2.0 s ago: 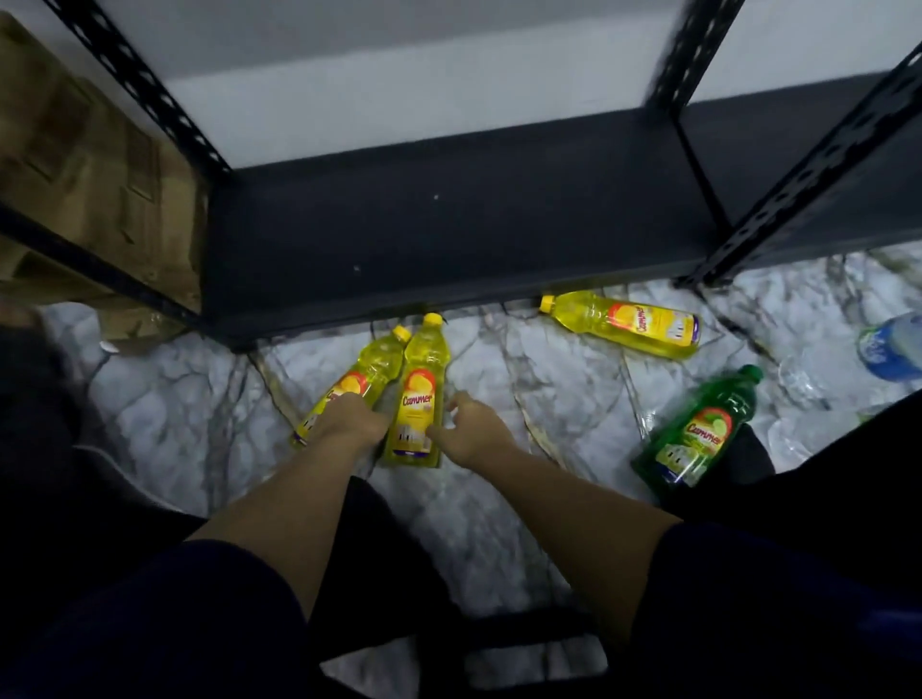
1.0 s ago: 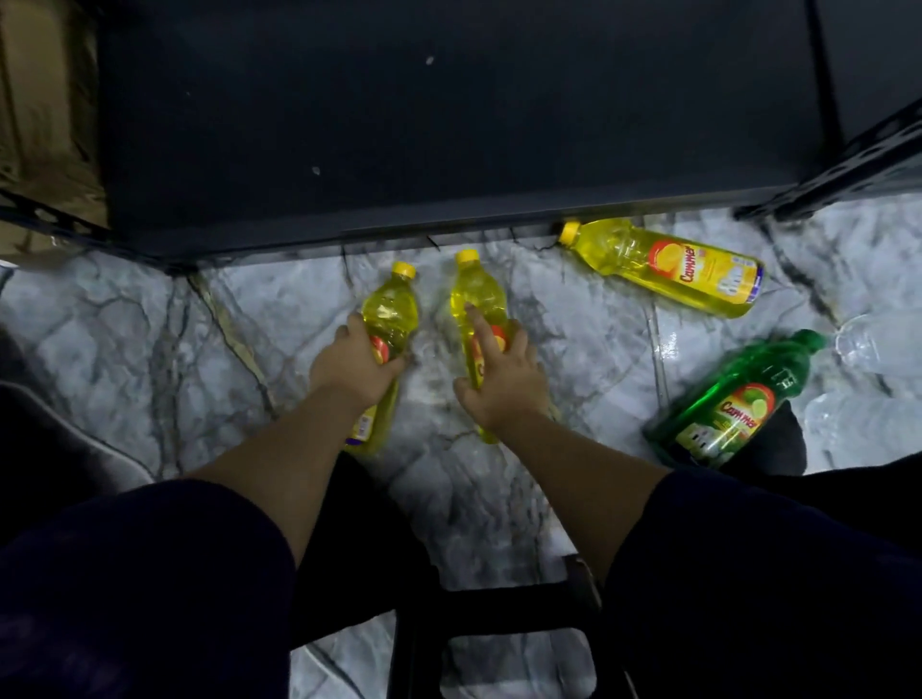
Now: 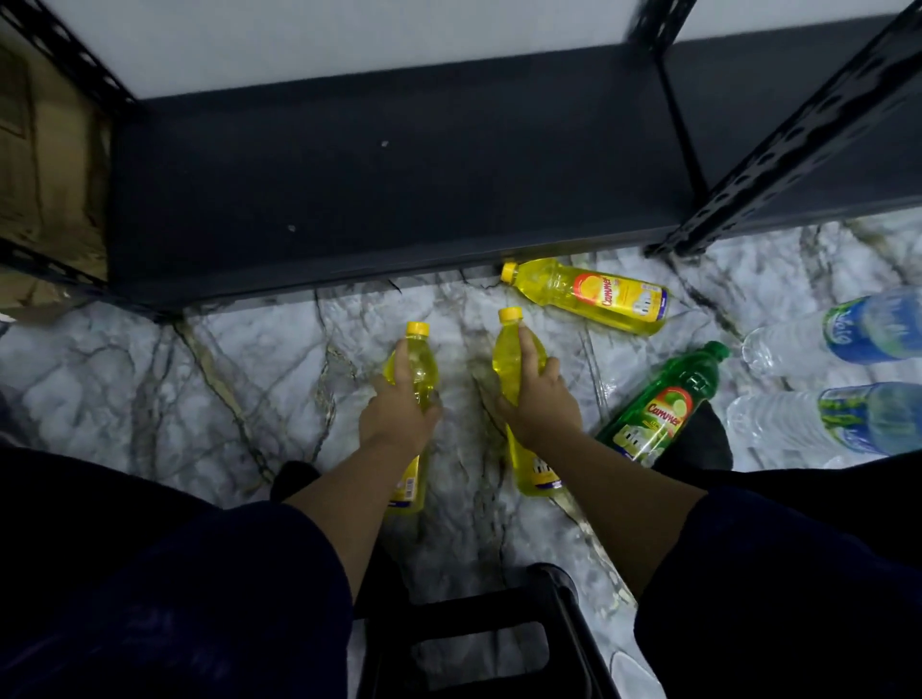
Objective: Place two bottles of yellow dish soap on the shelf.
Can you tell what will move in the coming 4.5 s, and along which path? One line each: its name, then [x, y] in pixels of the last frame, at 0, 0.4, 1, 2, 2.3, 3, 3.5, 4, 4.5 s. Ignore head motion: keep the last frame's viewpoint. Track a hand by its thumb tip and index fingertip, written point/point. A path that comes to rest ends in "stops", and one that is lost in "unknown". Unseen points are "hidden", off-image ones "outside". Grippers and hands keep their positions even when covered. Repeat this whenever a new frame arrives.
yellow dish soap bottle: [411, 418] [414, 349] hidden hidden hidden hidden hidden hidden hidden
yellow dish soap bottle: [524, 404] [570, 337] hidden hidden hidden hidden hidden hidden hidden
left hand: [438, 399]/[398, 338] [452, 326]/[362, 238] unknown
right hand: [491, 385]/[526, 324] [525, 319]/[616, 217] unknown

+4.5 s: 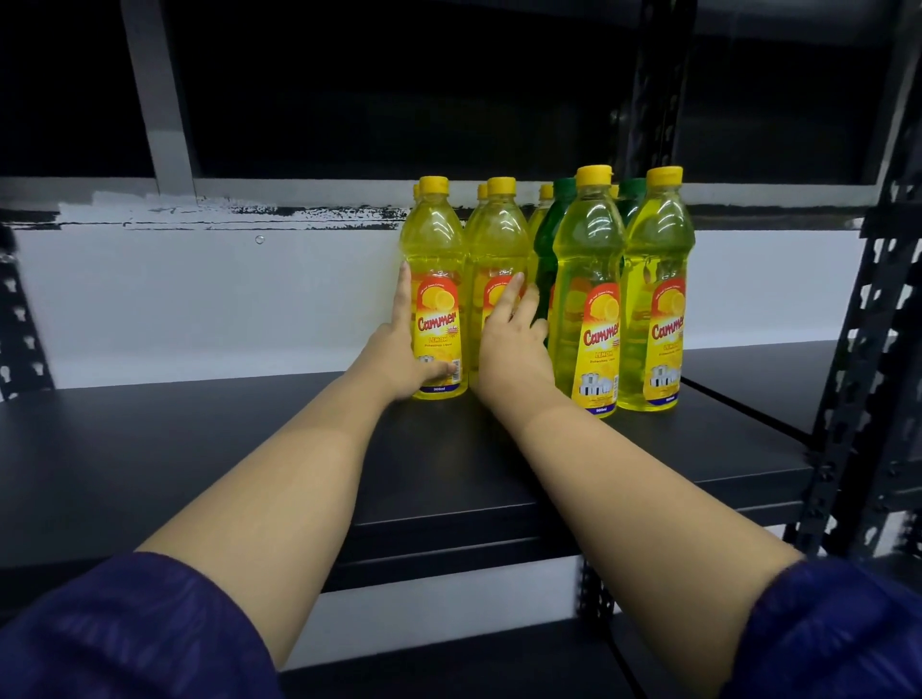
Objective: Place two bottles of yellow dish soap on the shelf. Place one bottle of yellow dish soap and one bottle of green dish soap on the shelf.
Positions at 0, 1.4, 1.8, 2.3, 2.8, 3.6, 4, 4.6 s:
left hand: [454, 368]/[401, 262] [633, 424]/[599, 352] outside outside outside outside outside outside
right hand: [477, 369]/[524, 275] [687, 431]/[722, 345] outside outside outside outside outside outside

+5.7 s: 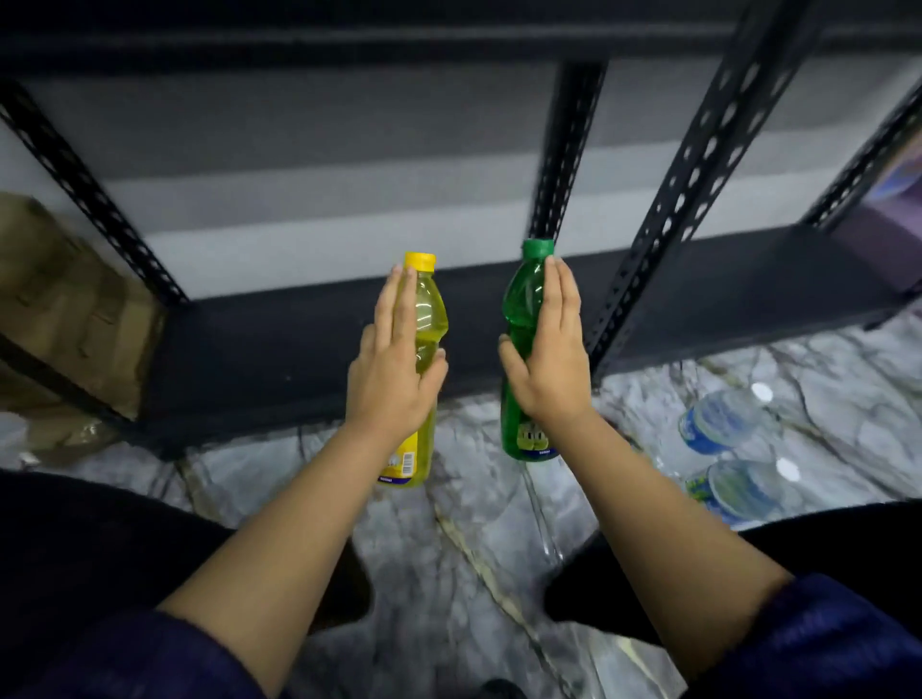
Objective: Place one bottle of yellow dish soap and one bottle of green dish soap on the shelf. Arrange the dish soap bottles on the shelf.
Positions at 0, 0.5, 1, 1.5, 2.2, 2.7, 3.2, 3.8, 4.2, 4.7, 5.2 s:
yellow dish soap bottle: [412, 372] outside outside outside outside outside outside outside outside outside outside
green dish soap bottle: [532, 353] outside outside outside outside outside outside outside outside outside outside

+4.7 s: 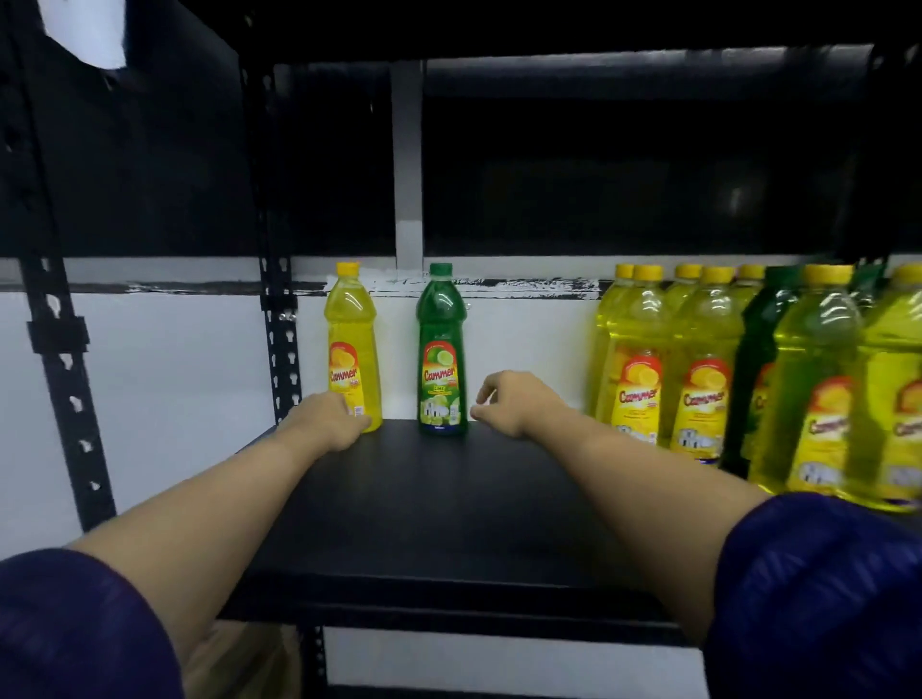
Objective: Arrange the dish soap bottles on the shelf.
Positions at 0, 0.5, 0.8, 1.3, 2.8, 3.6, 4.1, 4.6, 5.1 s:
yellow dish soap bottle: [810, 396] [810, 396] [810, 396] [817, 392] [333, 388] [313, 375] stops
yellow dish soap bottle: [893, 392] [893, 392] [893, 392] [893, 392] [502, 394] [429, 375] [430, 376] [405, 389] [293, 389]
left hand: [368, 419]/[345, 424] [589, 516]/[547, 525] [748, 505]/[708, 492] [893, 372]/[820, 295] [356, 377]/[292, 310] [357, 411]/[279, 330] [354, 408]/[276, 335] [288, 428]/[238, 400] [352, 453]/[243, 391]
right hand: [472, 412]/[483, 400] [713, 495]/[721, 511] [914, 510]/[911, 522] outside [467, 390]/[541, 309] [396, 373]/[457, 308] [396, 374]/[458, 309] [362, 383]/[436, 306] [395, 486]/[419, 456]

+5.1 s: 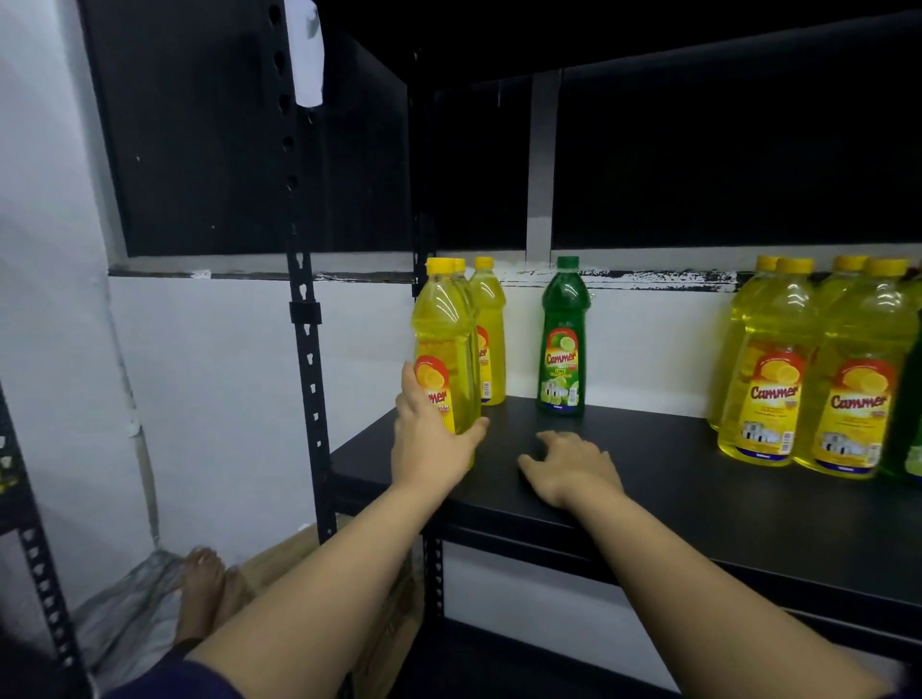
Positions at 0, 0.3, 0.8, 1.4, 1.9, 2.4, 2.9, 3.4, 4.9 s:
yellow dish soap bottle: [771, 366] [771, 366] [771, 366] [771, 366] [771, 366] [771, 366] [769, 368] [671, 359] [661, 342]
yellow dish soap bottle: [857, 372] [857, 372] [857, 372] [857, 372] [857, 372] [857, 372] [857, 372] [788, 380] [727, 374]
yellow dish soap bottle: [444, 360] [420, 367] [406, 367] [404, 363] [399, 374] stops
left hand: [489, 415]/[411, 358] [461, 418]/[394, 370] [446, 420]/[383, 373] [443, 464]/[370, 427] [653, 508]/[595, 493] [842, 333]/[788, 267] [818, 349]/[780, 268] [711, 344]/[670, 279] [630, 389]/[612, 372]
right hand: [520, 448]/[540, 427] [517, 449]/[532, 434] [517, 450]/[534, 436] [537, 468]/[549, 454] [751, 497]/[783, 520] [880, 339]/outside [821, 354]/[865, 284] [750, 350]/[792, 288] [693, 342]/[732, 286]

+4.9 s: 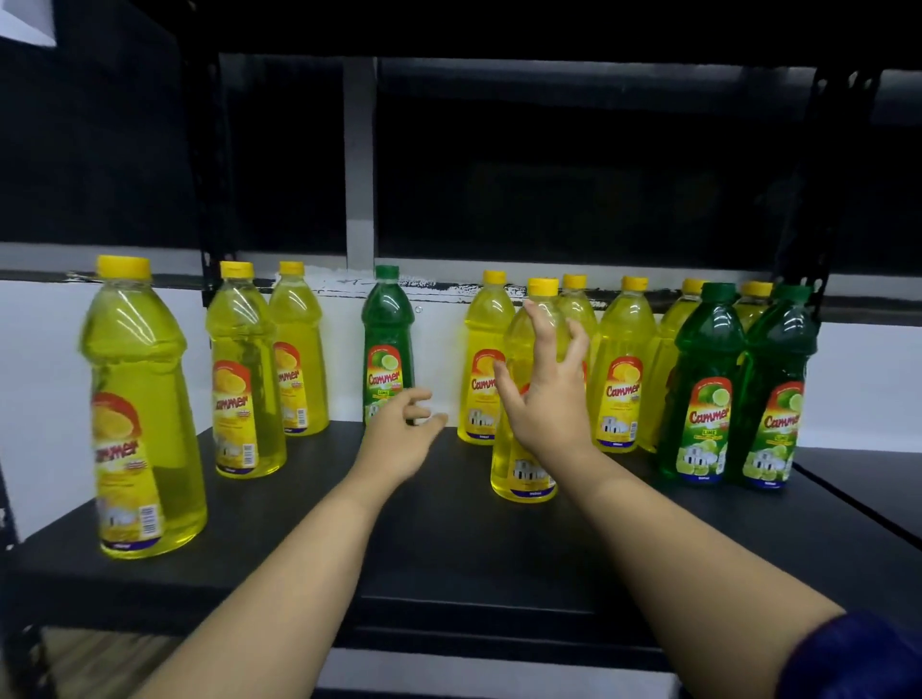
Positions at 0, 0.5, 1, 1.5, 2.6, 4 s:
yellow dish soap bottle: [530, 393] [485, 385] [483, 384] [500, 367] stops
green dish soap bottle: [705, 386] [705, 386] [705, 386] [705, 386] [711, 388] [427, 410]
green dish soap bottle: [774, 389] [774, 389] [774, 389] [774, 389] [769, 392] [545, 429]
left hand: [446, 411]/[432, 393] [480, 458]/[462, 407] [482, 451]/[460, 406] [491, 439]/[448, 404] [753, 344]/[697, 284] [458, 369]/[405, 297]
right hand: [499, 361]/[530, 303] [477, 429]/[515, 361] [480, 434]/[512, 379] [498, 451]/[534, 390] [760, 353]/[808, 283] [521, 391]/[580, 309]

